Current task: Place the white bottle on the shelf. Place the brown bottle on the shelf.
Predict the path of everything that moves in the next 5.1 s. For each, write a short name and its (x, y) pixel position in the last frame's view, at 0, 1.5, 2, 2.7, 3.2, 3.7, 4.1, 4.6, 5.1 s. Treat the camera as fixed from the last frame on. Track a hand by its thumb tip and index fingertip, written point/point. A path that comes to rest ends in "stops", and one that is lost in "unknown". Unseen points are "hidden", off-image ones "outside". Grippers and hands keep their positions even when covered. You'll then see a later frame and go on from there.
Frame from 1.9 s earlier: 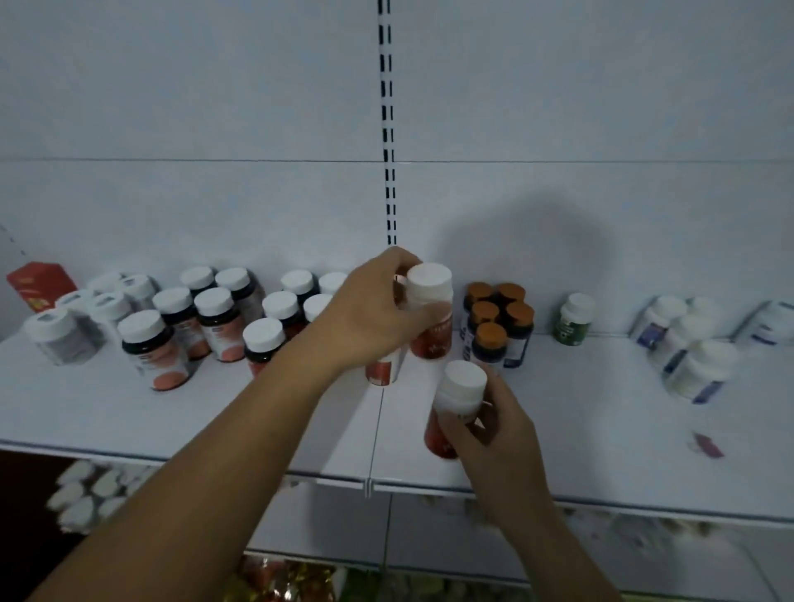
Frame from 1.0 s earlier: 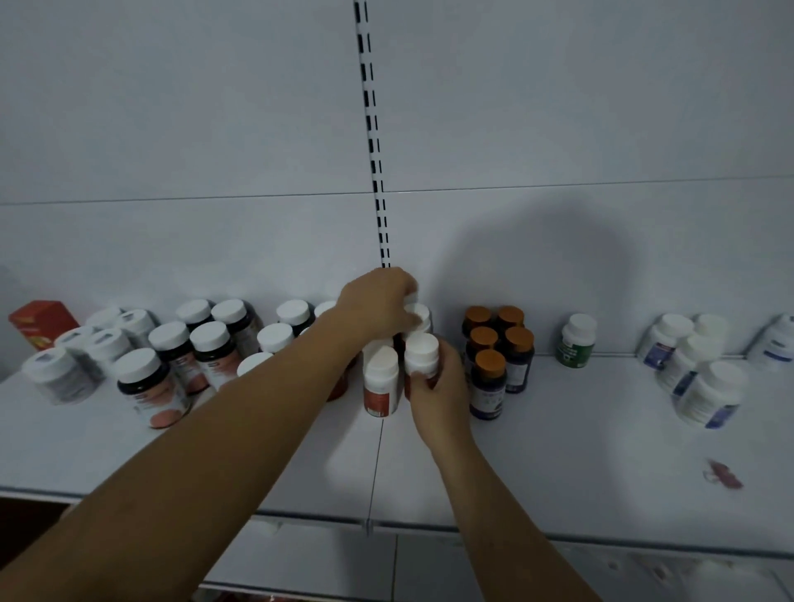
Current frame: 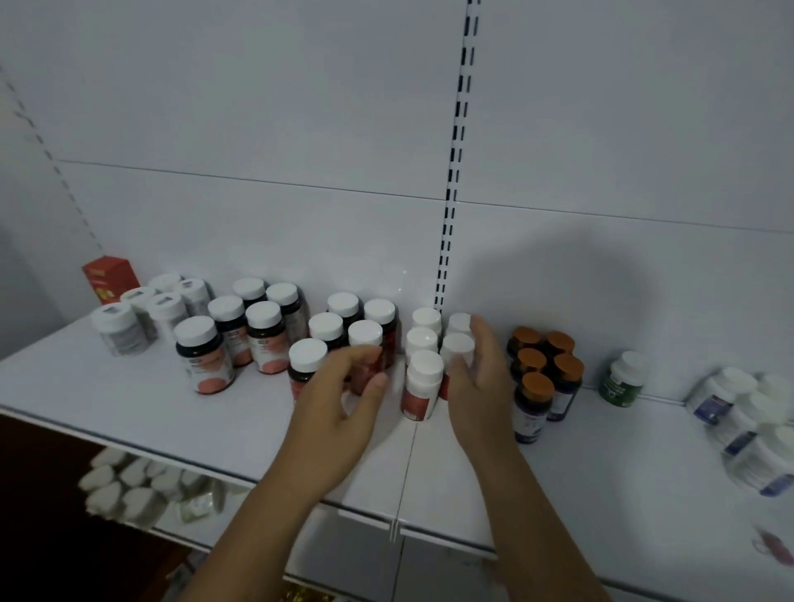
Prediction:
white bottle with red label: hidden hidden hidden outside (168, 486) (440, 431) (470, 397) (457, 385) (457, 385)
brown bottle with orange cap: hidden outside outside outside (176, 483) (487, 474) (494, 446) (476, 432) (467, 423)
left hand: (380, 379)/(382, 352) outside outside outside (104, 501)/(136, 457) (456, 467)/(442, 420) (458, 440)/(469, 410) (429, 432)/(439, 401) (424, 432)/(429, 399)
right hand: (458, 351)/(465, 316) outside outside outside (159, 481)/(194, 447) (472, 476)/(492, 444) (476, 454)/(497, 423) (457, 440)/(484, 418) (449, 433)/(472, 408)

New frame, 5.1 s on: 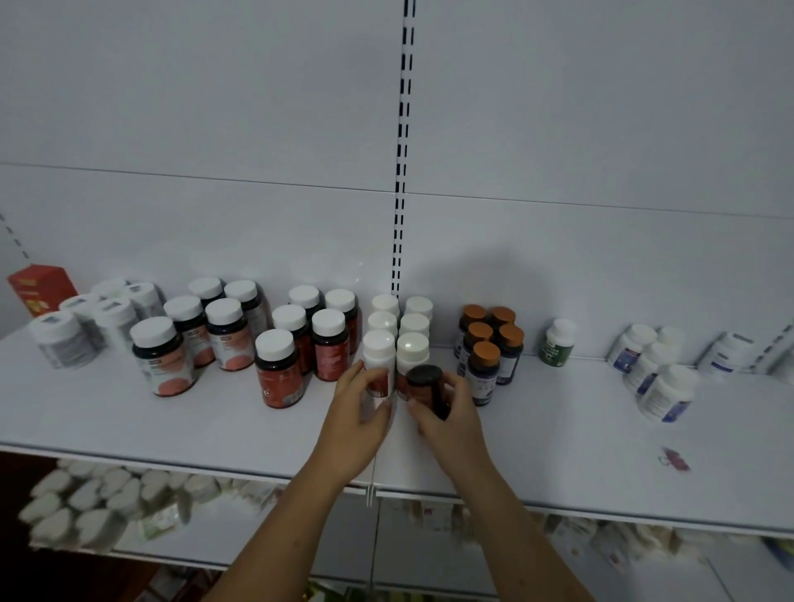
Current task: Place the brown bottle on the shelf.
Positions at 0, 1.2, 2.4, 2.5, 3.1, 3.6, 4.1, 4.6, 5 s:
brown bottle with orange cap: (426, 390) outside outside outside outside outside outside outside outside
left hand: (388, 403)/(390, 373) outside outside outside outside outside outside outside outside
right hand: (411, 401)/(429, 376) outside outside outside outside outside outside outside outside

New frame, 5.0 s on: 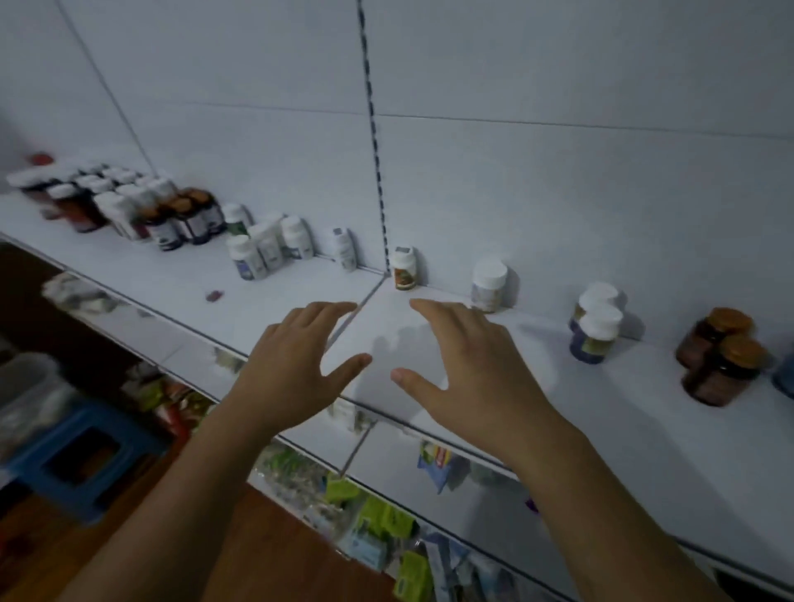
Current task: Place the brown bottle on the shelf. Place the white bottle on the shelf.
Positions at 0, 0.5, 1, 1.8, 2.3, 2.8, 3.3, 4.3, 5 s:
white bottle with navy and yellow label: hidden hidden outside outside outside (14, 411) outside outside (62, 303)
white bottle with blue picture label: hidden hidden hidden outside outside outside outside outside (77, 284)
left hand: (370, 353)/(353, 303) outside outside outside outside outside/(4, 422) outside outside (50, 255)/(104, 277)
right hand: (394, 364)/(415, 296) (45, 374)/(66, 319) outside outside outside (5, 413)/(14, 409) outside outside (45, 317)/(50, 282)

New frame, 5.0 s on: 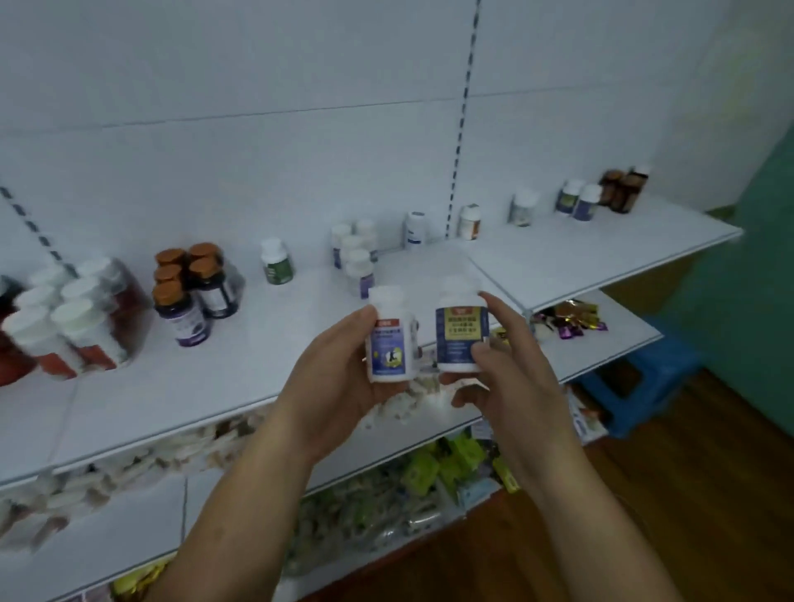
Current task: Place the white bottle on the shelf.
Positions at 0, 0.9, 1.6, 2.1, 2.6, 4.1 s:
white bottle with navy and yellow label: (462, 326) (626, 225) (686, 207) (610, 206) (601, 205) (692, 179)
white bottle with blue picture label: (390, 335) (579, 234) (645, 208) (615, 210) (598, 210) (652, 242)
left hand: (371, 311)/(398, 314) (572, 217)/(583, 223) (647, 192)/(649, 199) (619, 193)/(609, 203) (600, 195)/(592, 200) (657, 234)/(638, 227)
right hand: (472, 344)/(474, 297) (633, 239)/(641, 210) (672, 224)/(683, 202) (600, 223)/(600, 208) (595, 224)/(595, 213) (662, 235)/(647, 233)

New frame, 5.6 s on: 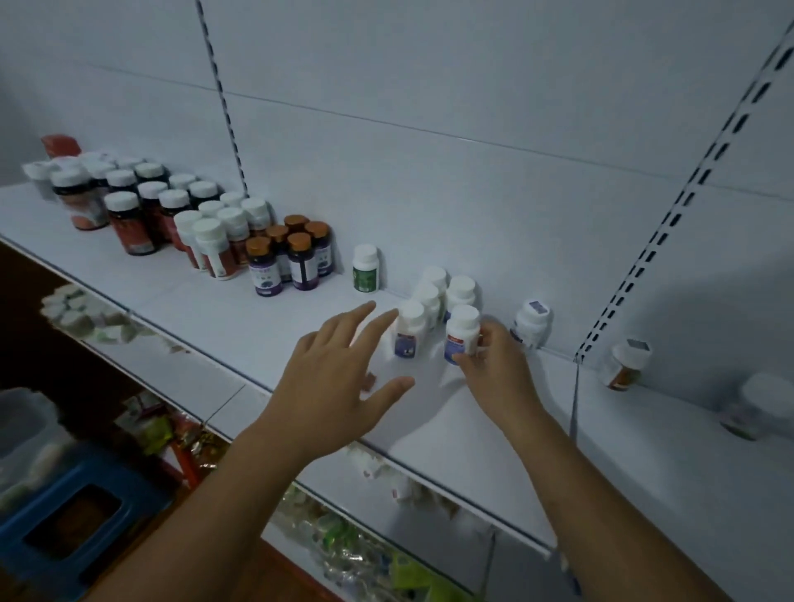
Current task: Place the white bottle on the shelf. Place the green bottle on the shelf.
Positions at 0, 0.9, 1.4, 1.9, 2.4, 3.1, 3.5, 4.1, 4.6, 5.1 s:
white bottle with blue picture label: (462, 335) (449, 317) stops
left hand: (411, 376)/(393, 309) (374, 319)/(366, 264) outside outside outside outside outside outside outside outside
right hand: (458, 353)/(465, 338) (433, 314)/(467, 268) outside outside outside (3, 485)/outside outside outside outside outside/(8, 231)

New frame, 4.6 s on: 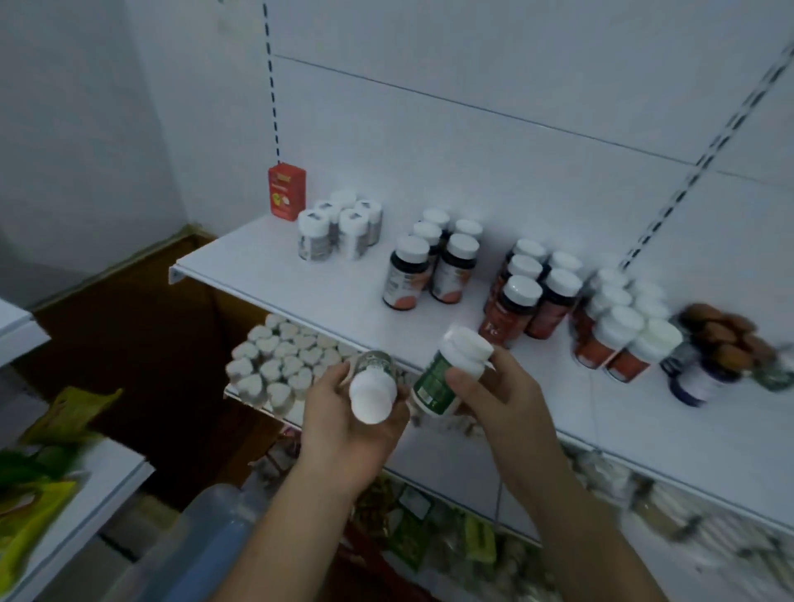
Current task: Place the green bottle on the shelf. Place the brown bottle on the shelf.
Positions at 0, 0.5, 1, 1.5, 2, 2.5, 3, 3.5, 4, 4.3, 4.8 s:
white bottle with green label: (373, 386) (703, 441) outside outside outside outside outside outside hidden hidden hidden
white bottle with green label: (450, 371) (764, 469) outside outside outside outside outside outside hidden hidden hidden
left hand: (357, 362)/(386, 364) (716, 488)/(670, 415) outside outside outside outside outside (735, 505)/(662, 425) outside outside outside
right hand: (453, 374)/(458, 344) (781, 484)/(753, 425) outside outside outside outside outside outside/(790, 398) outside/(300, 562) outside/(220, 551) (232, 595)/(221, 563)

